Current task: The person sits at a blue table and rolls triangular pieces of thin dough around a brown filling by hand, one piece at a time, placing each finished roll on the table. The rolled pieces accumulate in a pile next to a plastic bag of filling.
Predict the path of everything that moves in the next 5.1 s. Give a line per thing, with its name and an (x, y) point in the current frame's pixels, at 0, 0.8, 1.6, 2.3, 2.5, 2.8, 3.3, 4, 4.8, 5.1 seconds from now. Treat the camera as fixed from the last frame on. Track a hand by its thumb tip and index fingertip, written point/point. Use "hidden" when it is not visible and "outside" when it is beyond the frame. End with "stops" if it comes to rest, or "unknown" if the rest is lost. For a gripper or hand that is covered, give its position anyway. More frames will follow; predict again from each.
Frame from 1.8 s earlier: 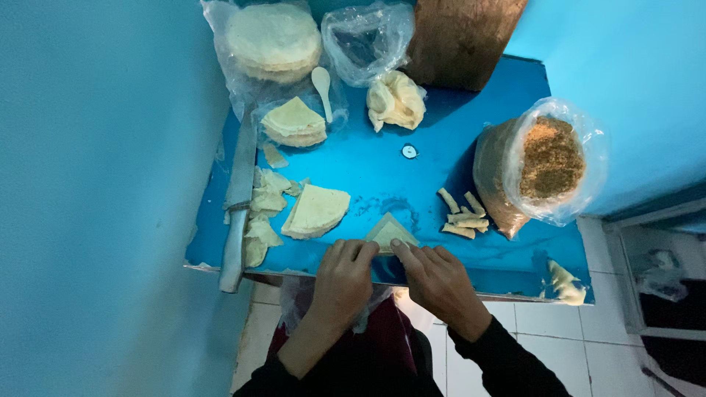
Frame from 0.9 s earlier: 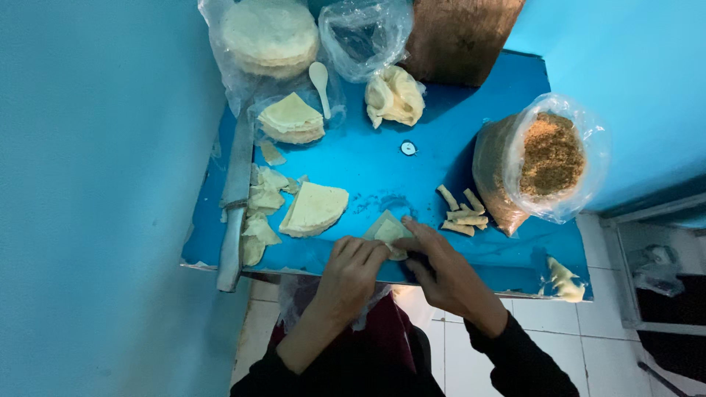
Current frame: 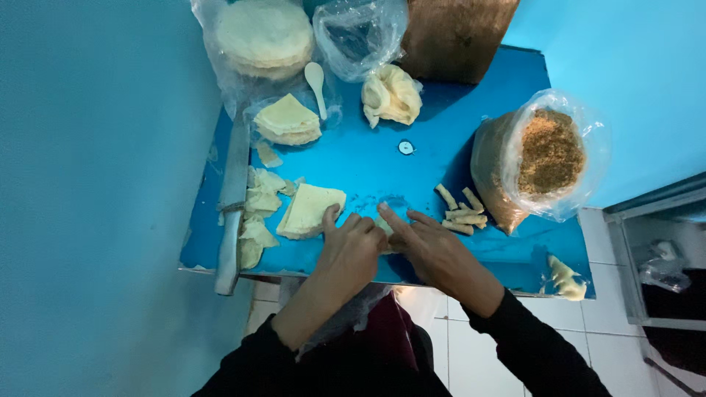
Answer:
thin dough wrapper: (385, 229) (383, 226) (388, 215) (447, 212) (435, 198) stops
left hand: (374, 243)/(378, 244) (369, 248)/(372, 241) (395, 265)/(375, 209) (384, 276)/(372, 236) (382, 275)/(371, 241) (376, 267)/(370, 244) (363, 242)/(352, 243) (367, 240)/(359, 238) (371, 246)/(378, 236) (371, 238)/(377, 233)
right hand: (399, 249)/(384, 206) (410, 241)/(385, 197) (415, 248)/(395, 201) (474, 219)/(475, 176) (538, 184)/(550, 139) (534, 169)/(556, 121) (462, 196)/(479, 146) (417, 242)/(409, 198) (402, 252)/(387, 209) (391, 235)/(384, 180)

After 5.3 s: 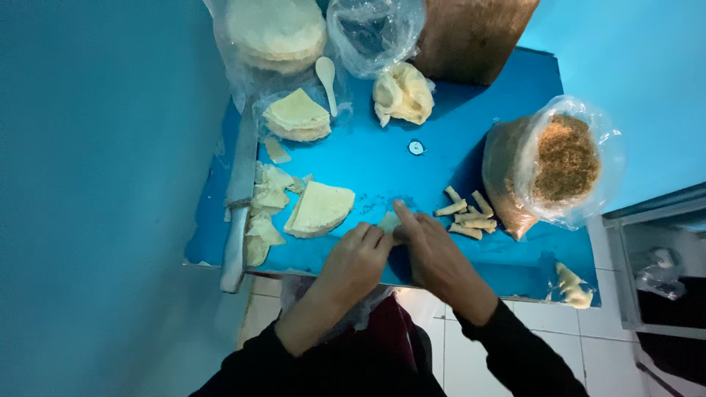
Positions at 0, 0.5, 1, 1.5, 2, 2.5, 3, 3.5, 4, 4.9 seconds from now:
thin dough wrapper: (390, 228) (391, 227) (393, 228) (392, 228) (448, 203) stops
thin dough wrapper: hidden hidden hidden hidden hidden hidden (317, 202) (391, 226) (407, 235) (399, 234)
left hand: (381, 249)/(384, 241) (378, 230)/(378, 231) (373, 238)/(375, 232) (373, 255)/(374, 238) (381, 238)/(363, 190) (304, 226)/(291, 205) (323, 218)/(292, 185) (341, 233)/(324, 200) (386, 271)/(386, 241) (401, 242)/(391, 228)
right hand: (405, 243)/(397, 201) (403, 236)/(398, 179) (413, 238)/(397, 194) (410, 244)/(400, 206) (413, 235)/(403, 189) (392, 220)/(406, 174) (339, 196)/(340, 150) (404, 236)/(407, 205) (422, 243)/(414, 201) (419, 239)/(428, 185)

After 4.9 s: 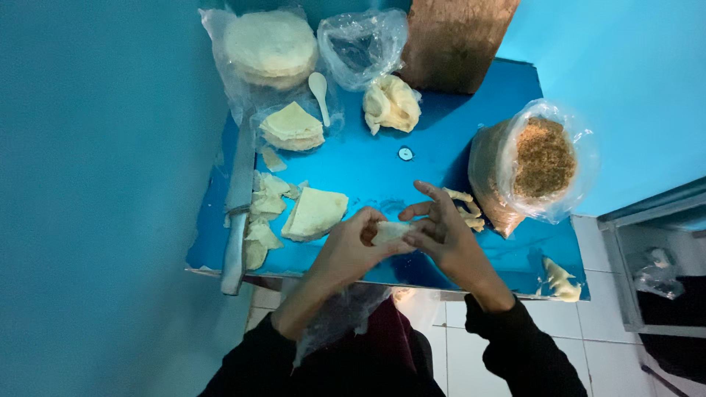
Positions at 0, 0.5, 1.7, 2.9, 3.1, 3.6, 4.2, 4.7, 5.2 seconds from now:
left hand: (393, 240)/(384, 227) (368, 257)/(381, 241) (381, 281)/(388, 254) (381, 251)/(370, 246) (382, 251)/(372, 247) (385, 260)/(393, 245) (384, 240)/(387, 239) (383, 245)/(386, 237) (383, 239)/(383, 234)
right hand: (410, 236)/(417, 185) (434, 249)/(413, 215) (543, 165)/(562, 129) (408, 246)/(392, 212) (417, 241)/(403, 206) (425, 244)/(419, 198) (398, 243)/(387, 191) (405, 240)/(395, 199) (405, 236)/(395, 187)

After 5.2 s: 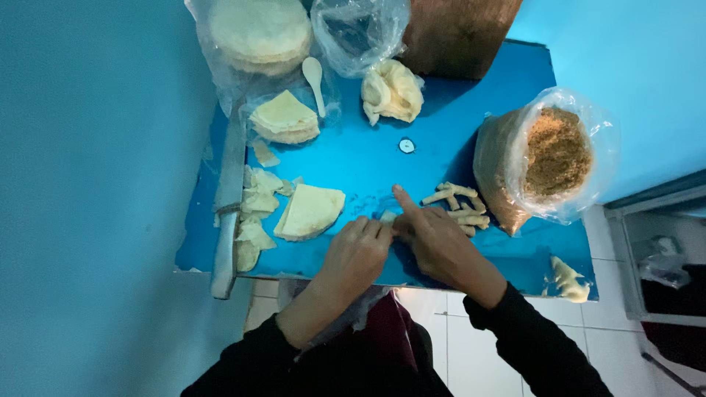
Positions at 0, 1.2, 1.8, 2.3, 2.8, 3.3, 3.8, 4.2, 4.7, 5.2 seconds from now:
thin dough wrapper: (388, 221) (385, 208) (435, 194) stops
thin dough wrapper: hidden hidden (303, 204) (383, 164) (391, 232) stops
left hand: (381, 238)/(381, 232) (362, 227)/(345, 194) (284, 235)/(281, 217) (312, 239)/(316, 217) (376, 272)/(378, 248) stops
right hand: (404, 235)/(393, 185) (400, 215)/(396, 172) (320, 216)/(309, 162) (403, 166)/(414, 129) (421, 242)/(408, 201) (401, 236)/(381, 206) (442, 233)/(430, 199) (574, 306)/(558, 271) (441, 233)/(407, 218) (419, 213)/(407, 197)

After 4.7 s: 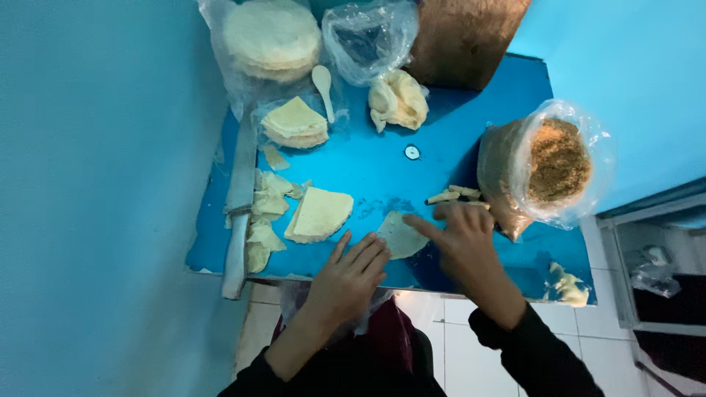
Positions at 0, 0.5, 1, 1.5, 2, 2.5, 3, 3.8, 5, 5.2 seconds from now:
thin dough wrapper: (402, 235) (398, 235) (401, 238) (397, 238) (392, 238) (401, 237) (400, 234) (393, 224) (396, 218) (395, 208)
left hand: (382, 277)/(386, 253) (381, 275)/(384, 253) (380, 278)/(384, 253) (374, 257)/(363, 242) (375, 252)/(365, 243) (386, 255)/(376, 240) (384, 265)/(394, 249) (390, 253)/(391, 239) (384, 254)/(384, 221) (397, 224)/(388, 185)
right hand: (447, 237)/(415, 222) (425, 218)/(414, 202) (543, 169)/(564, 128) (547, 166)/(575, 126) (407, 244)/(393, 208) (427, 241)/(418, 198) (424, 247)/(423, 193) (408, 239)/(393, 185) (414, 236)/(402, 193) (412, 230)/(399, 188)

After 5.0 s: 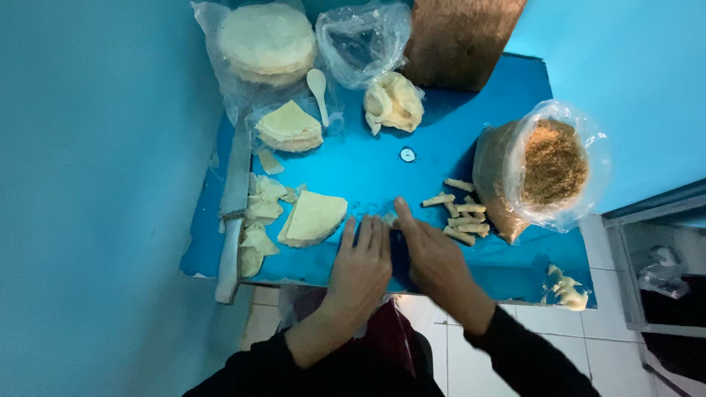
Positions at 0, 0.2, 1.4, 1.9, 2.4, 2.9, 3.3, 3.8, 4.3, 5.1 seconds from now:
thin dough wrapper: (390, 222) (389, 211) (436, 202) stops
thin dough wrapper: hidden hidden (307, 206) (414, 169) (394, 238) stops
left hand: (380, 257)/(379, 225) (392, 228)/(383, 188) (309, 222)/(286, 195) (301, 227)/(308, 203) (375, 269)/(382, 249) (375, 273)/(381, 250) (373, 272)/(381, 251) (375, 273)/(382, 252) (365, 256)/(352, 246) (373, 252)/(371, 244)
right hand: (409, 239)/(396, 196) (408, 233)/(393, 191) (322, 210)/(323, 152) (422, 171)/(436, 138) (432, 236)/(406, 204) (410, 222)/(397, 202) (449, 233)/(435, 217) (532, 163)/(551, 126) (458, 200)/(472, 170) (416, 245)/(417, 202)

